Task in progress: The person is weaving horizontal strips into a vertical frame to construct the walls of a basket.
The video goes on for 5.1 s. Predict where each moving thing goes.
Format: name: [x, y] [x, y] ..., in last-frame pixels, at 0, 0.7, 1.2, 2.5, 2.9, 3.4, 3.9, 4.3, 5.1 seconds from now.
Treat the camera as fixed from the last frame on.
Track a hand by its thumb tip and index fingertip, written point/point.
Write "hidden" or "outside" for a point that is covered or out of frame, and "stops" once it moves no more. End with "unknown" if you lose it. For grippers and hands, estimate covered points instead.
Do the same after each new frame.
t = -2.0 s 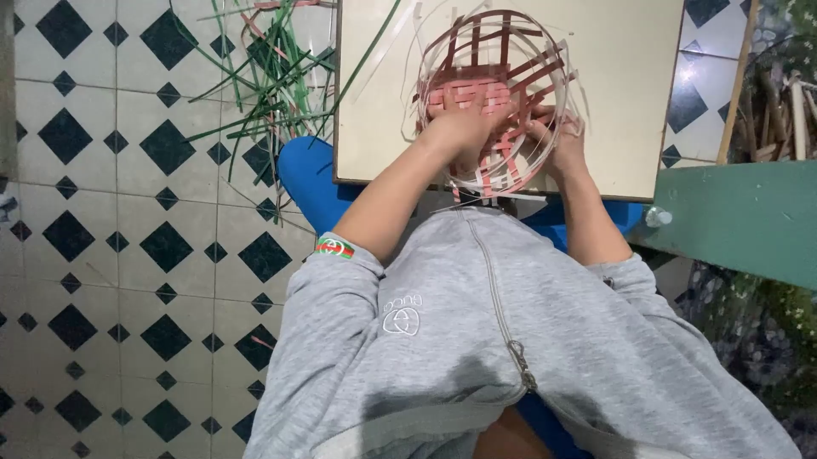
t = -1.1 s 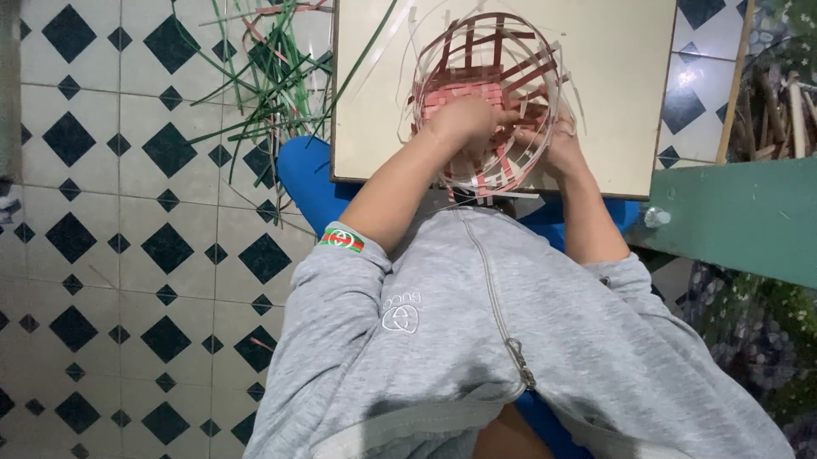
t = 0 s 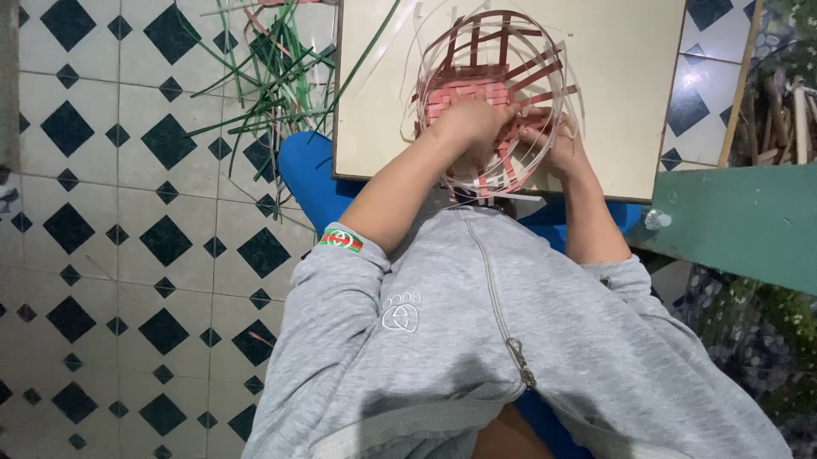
pale pink weaving strip: [555, 129] [553, 128] [554, 127] [555, 125] [553, 124] [552, 122] [557, 104] [566, 98] [559, 104]
left hand: [478, 169]/[517, 110] [487, 155]/[514, 103] [485, 163]/[515, 105] [487, 159]/[513, 112] [493, 151]/[510, 108] [488, 147]/[507, 99] [474, 131]/[518, 100] [474, 131]/[517, 98] [473, 125]/[523, 96]
right hand: [511, 129]/[520, 108] [511, 128]/[516, 117] [511, 131]/[515, 122] [513, 119]/[528, 94] [511, 131]/[531, 88] [508, 132]/[525, 105] [649, 76]/[643, 68] [599, 87]/[597, 84] [542, 90]/[545, 87]

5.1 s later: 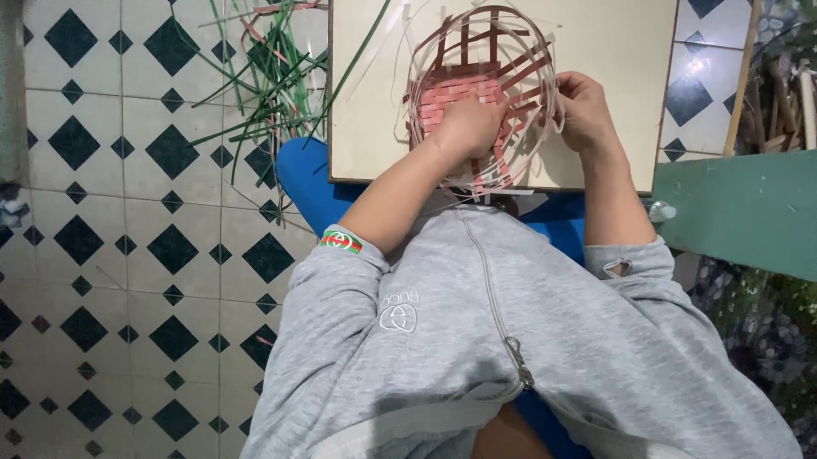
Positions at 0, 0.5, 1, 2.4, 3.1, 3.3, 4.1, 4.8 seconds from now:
pale pink weaving strip: [554, 102] [555, 104] [555, 103] [552, 107] [553, 108] [554, 109] [547, 119] [547, 129]
left hand: [468, 127]/[518, 96] [468, 127]/[516, 98] [467, 128]/[512, 98] [521, 133]/[513, 95] [511, 142]/[500, 114] [511, 141]/[502, 111] [514, 142]/[505, 110] [513, 145]/[501, 116]
right hand: [537, 88]/[540, 86] [538, 94]/[542, 87] [545, 88]/[549, 87] [540, 101]/[543, 101] [539, 99]/[546, 97] [538, 99]/[546, 97] [523, 121]/[532, 105] [532, 130]/[533, 117]

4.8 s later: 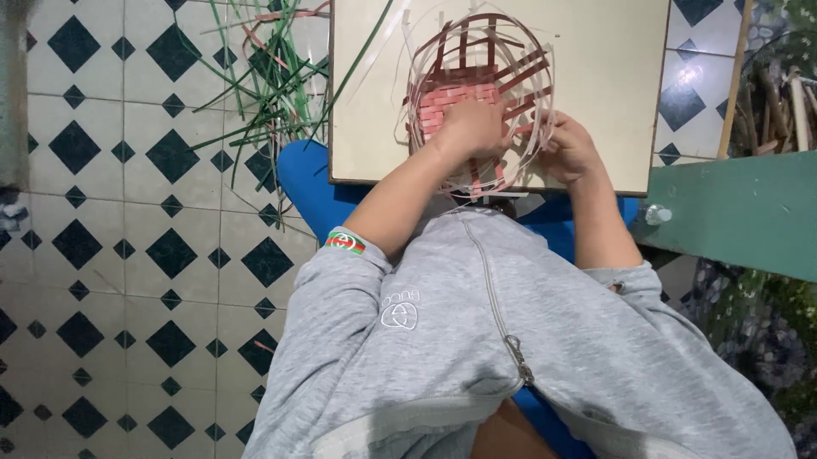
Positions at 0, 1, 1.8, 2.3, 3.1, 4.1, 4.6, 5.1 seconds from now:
pale pink weaving strip: [545, 130] [544, 86] [554, 134] [541, 141] [544, 140] stops
left hand: [512, 145]/[500, 118] [517, 146]/[503, 105] [427, 106]/[406, 81] [509, 150]/[502, 148] [521, 174]/[533, 145] [512, 180]/[524, 144] stops
right hand: [531, 131]/[531, 119] [527, 47]/[514, 45] [577, 119]/[560, 115] [518, 134]/[522, 135] [525, 127]/[526, 142] [535, 122]/[536, 132] [530, 121]/[531, 135] [528, 127]/[530, 135]

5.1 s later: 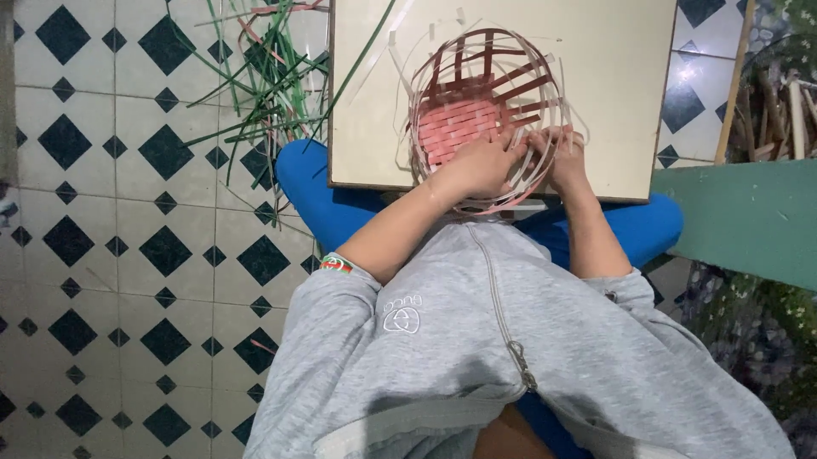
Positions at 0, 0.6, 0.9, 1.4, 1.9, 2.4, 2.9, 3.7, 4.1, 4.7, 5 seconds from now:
left hand: [509, 187]/[524, 145] [510, 191]/[526, 146] [509, 191]/[526, 146] [510, 189]/[527, 143] [518, 153]/[531, 133] [533, 146]/[529, 130] [542, 152]/[537, 143] [535, 150]/[527, 137] [537, 155]/[532, 143] [539, 141]/[536, 140] [540, 141]/[539, 140]
right hand: [530, 130]/[532, 137] [531, 146]/[541, 151] [541, 143]/[539, 138] [530, 145]/[541, 131] [527, 141]/[543, 126] [536, 141]/[549, 123] [534, 143]/[545, 124] [540, 148]/[554, 126] [539, 145]/[551, 126] [526, 150]/[534, 128] [533, 146]/[542, 122]

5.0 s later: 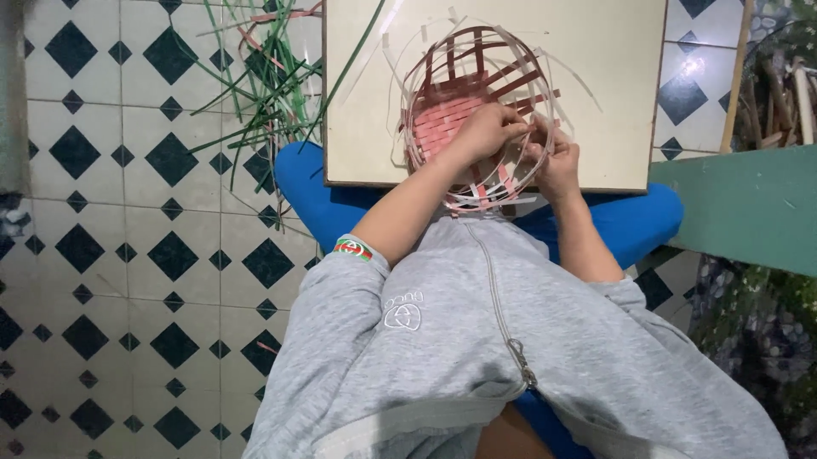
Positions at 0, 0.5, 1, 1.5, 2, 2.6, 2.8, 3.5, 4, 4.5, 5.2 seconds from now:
left hand: [530, 133]/[530, 133] [528, 148]/[527, 112] [524, 152]/[526, 99] [528, 148]/[527, 121] [535, 145]/[535, 133] [540, 150]/[534, 139] [529, 154]/[530, 147] [521, 135]/[524, 124] [532, 135]/[526, 124] [539, 146]/[531, 130] [514, 80]/[534, 53]
right hand: [524, 139]/[533, 115] [544, 112]/[538, 107] [549, 106]/[547, 101] [524, 136]/[529, 128] [529, 138]/[541, 119] [526, 140]/[537, 116] [530, 140]/[542, 115] [527, 143]/[538, 116] [526, 145]/[532, 124] [518, 149]/[527, 129] [523, 142]/[535, 122]

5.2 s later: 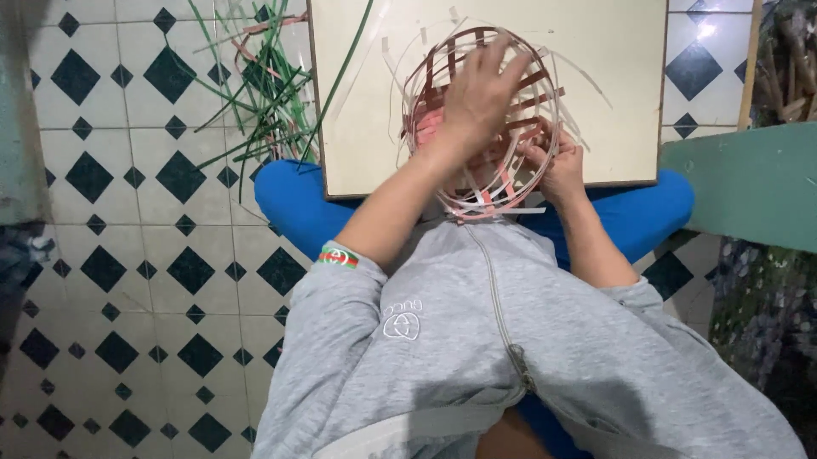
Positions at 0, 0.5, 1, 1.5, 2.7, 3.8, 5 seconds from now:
pale pink weaving strip: [551, 140] [552, 141] [551, 134] [551, 135] [564, 112] [552, 114] [542, 110]
left hand: [506, 82]/[524, 54] [456, 68]/[493, 33] [472, 88]/[515, 44] [466, 63]/[502, 46] [520, 146]/[537, 109] [525, 167]/[537, 141] [515, 174]/[533, 144]
right hand: [520, 145]/[531, 123] [521, 145]/[534, 121] [523, 145]/[535, 123] [527, 142]/[533, 126] [591, 92]/[584, 87] [558, 103]/[550, 104] [538, 90]/[543, 118]

